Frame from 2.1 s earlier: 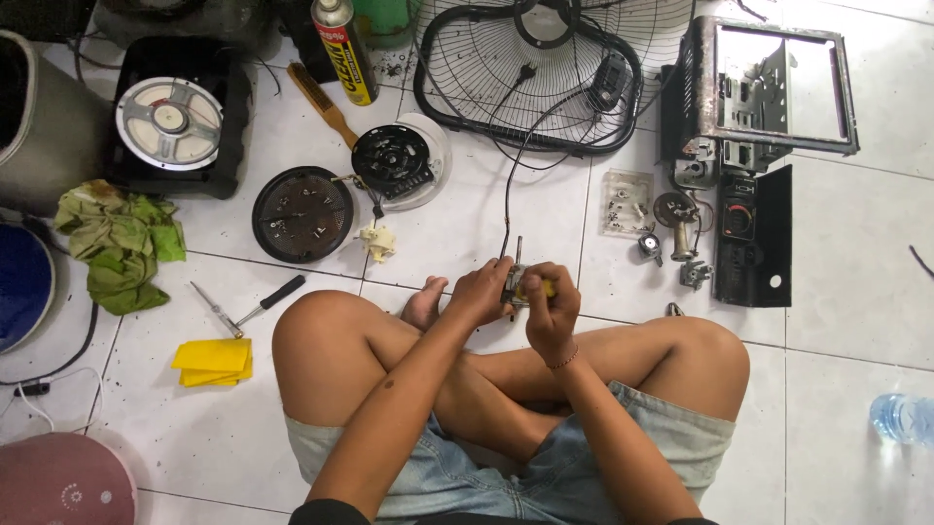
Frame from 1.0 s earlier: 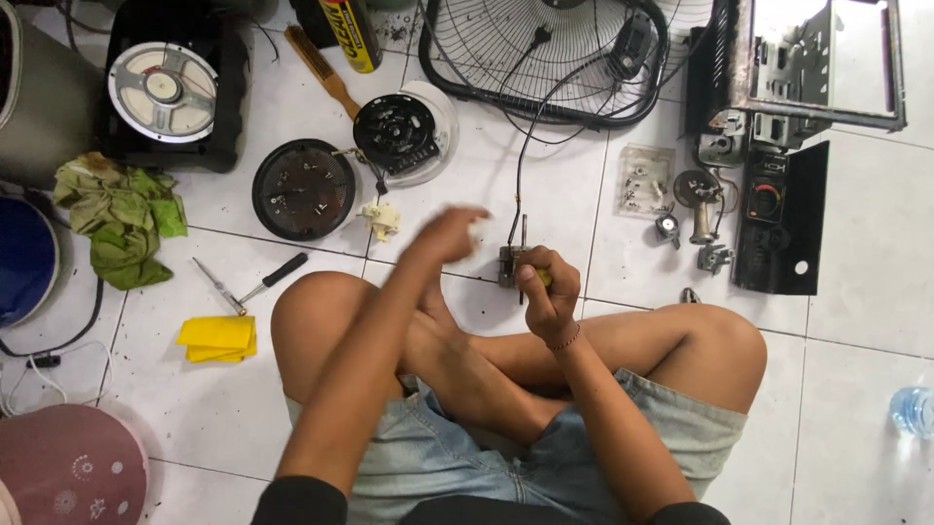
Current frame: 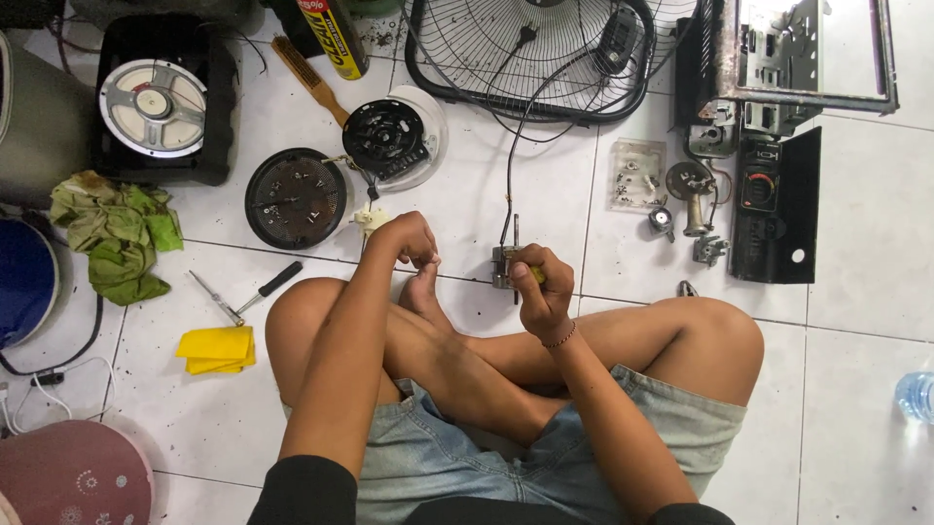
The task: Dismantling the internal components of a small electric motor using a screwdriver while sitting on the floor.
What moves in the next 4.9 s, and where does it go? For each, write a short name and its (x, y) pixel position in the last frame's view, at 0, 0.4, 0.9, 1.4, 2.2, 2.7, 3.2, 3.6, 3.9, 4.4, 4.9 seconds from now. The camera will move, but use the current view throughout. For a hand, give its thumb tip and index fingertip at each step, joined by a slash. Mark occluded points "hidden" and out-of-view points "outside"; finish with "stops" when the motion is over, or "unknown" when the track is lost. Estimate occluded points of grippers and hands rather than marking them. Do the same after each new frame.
yellow and black screwdriver: (536, 274) (537, 276) (521, 274) (534, 258) (532, 258) (531, 253) (524, 254) (528, 254) (523, 255) (520, 260) (527, 262)
left hand: (430, 260)/(433, 257) (437, 247)/(442, 243) (505, 288)/(503, 251) (508, 290)/(498, 258) (507, 299)/(497, 260) (505, 296)/(493, 262) (503, 295)/(489, 264) (503, 296)/(487, 263) (501, 296)/(488, 263) stops
right hand: (521, 262)/(511, 275) (521, 264)/(511, 278) (510, 258)/(501, 284) (529, 256)/(527, 251) (526, 263)/(529, 246) (538, 253)/(530, 241) (533, 253)/(511, 246) (543, 250)/(518, 244) (538, 250)/(509, 246) (542, 252)/(502, 249) (527, 263)/(524, 248)

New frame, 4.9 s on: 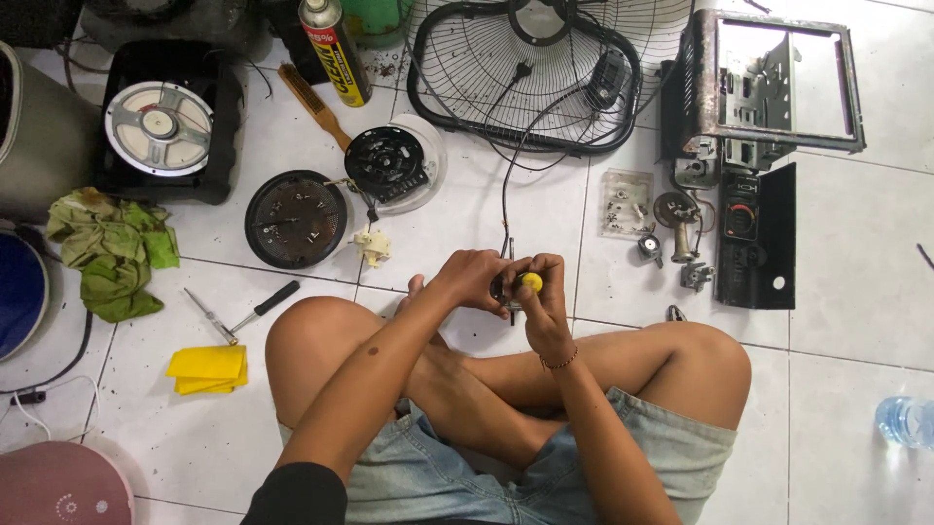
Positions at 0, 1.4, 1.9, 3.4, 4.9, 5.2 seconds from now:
right hand: (529, 284)/(527, 269) (538, 279)/(541, 265) (543, 278)/(544, 271) (530, 287)/(534, 275) (543, 289)/(508, 288) (525, 283)/(505, 276)

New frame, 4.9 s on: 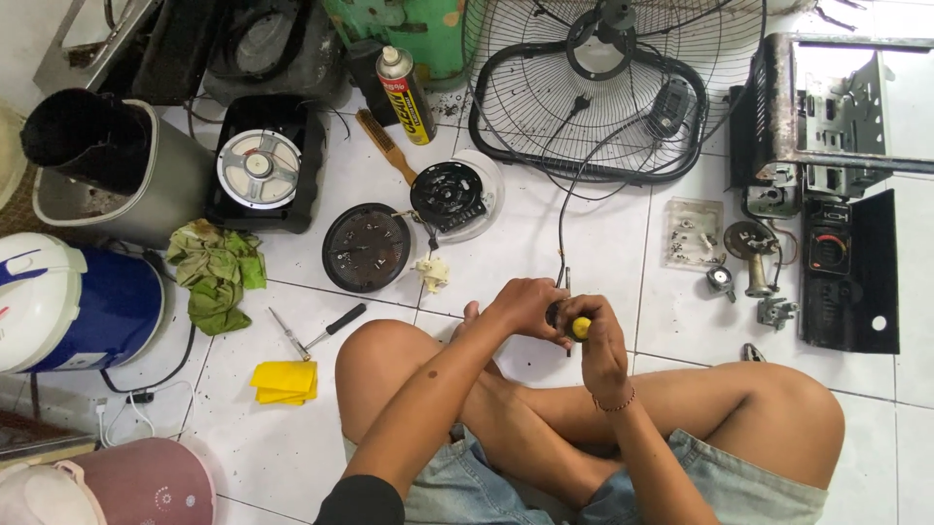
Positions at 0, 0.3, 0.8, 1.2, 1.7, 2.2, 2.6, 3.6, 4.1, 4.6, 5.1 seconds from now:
right hand: (603, 319)/(567, 317) (583, 313)/(564, 305) (588, 312)/(565, 300) (589, 311)/(573, 296) (582, 318)/(579, 304) (596, 310)/(564, 307) (582, 313)/(554, 305) (576, 321)/(573, 309) (590, 316)/(564, 308) (585, 324)/(569, 306) (573, 324)/(572, 313)

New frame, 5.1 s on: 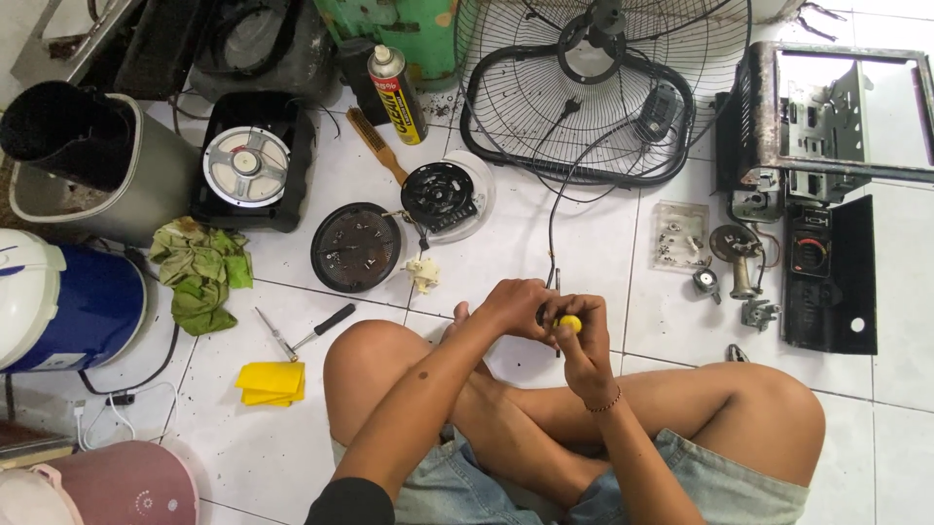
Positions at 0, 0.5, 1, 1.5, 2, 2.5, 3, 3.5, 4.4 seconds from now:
yellow and black screwdriver: (568, 324) (569, 315) (579, 310) (581, 312) (583, 315) (577, 309) (582, 323) (666, 305) (666, 328)
small metal electric motor: (552, 318) (555, 319) (564, 319) (565, 322) (562, 322) (566, 325) (566, 326) (572, 328) (560, 326)
left hand: (552, 345)/(541, 314) (546, 353)/(554, 307) (548, 337)/(547, 323) (550, 337)/(547, 330) (547, 337)/(549, 326) (546, 335)/(548, 324) (550, 335)/(553, 324) (566, 334)/(561, 334) (393, 235)/(389, 231)
right hand: (565, 325)/(564, 314) (579, 313)/(558, 307) (586, 309)/(565, 300) (589, 315)/(575, 294) (584, 317)/(588, 299) (586, 315)/(566, 296) (571, 330)/(585, 305) (706, 289)/(715, 274) (697, 289)/(707, 292)

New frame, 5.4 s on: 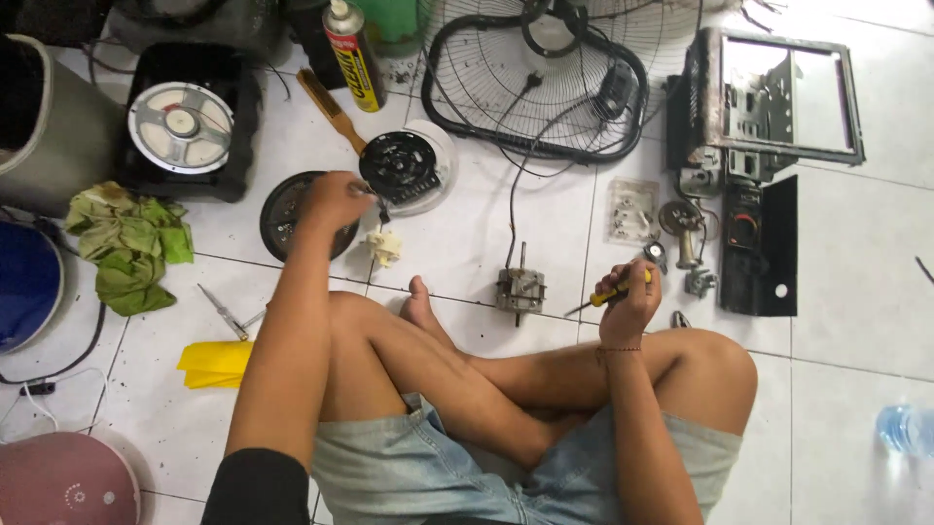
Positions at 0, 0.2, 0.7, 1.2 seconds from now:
yellow and black screwdriver: (606, 295) (594, 301) (577, 296) (581, 296)
left hand: (366, 201)/(362, 193) (472, 267)/(473, 232) (526, 323)/(530, 272) (525, 322)/(532, 274)
right hand: (646, 259)/(630, 265) (649, 277)/(627, 288) (617, 276)/(600, 287) (622, 275)/(607, 285)

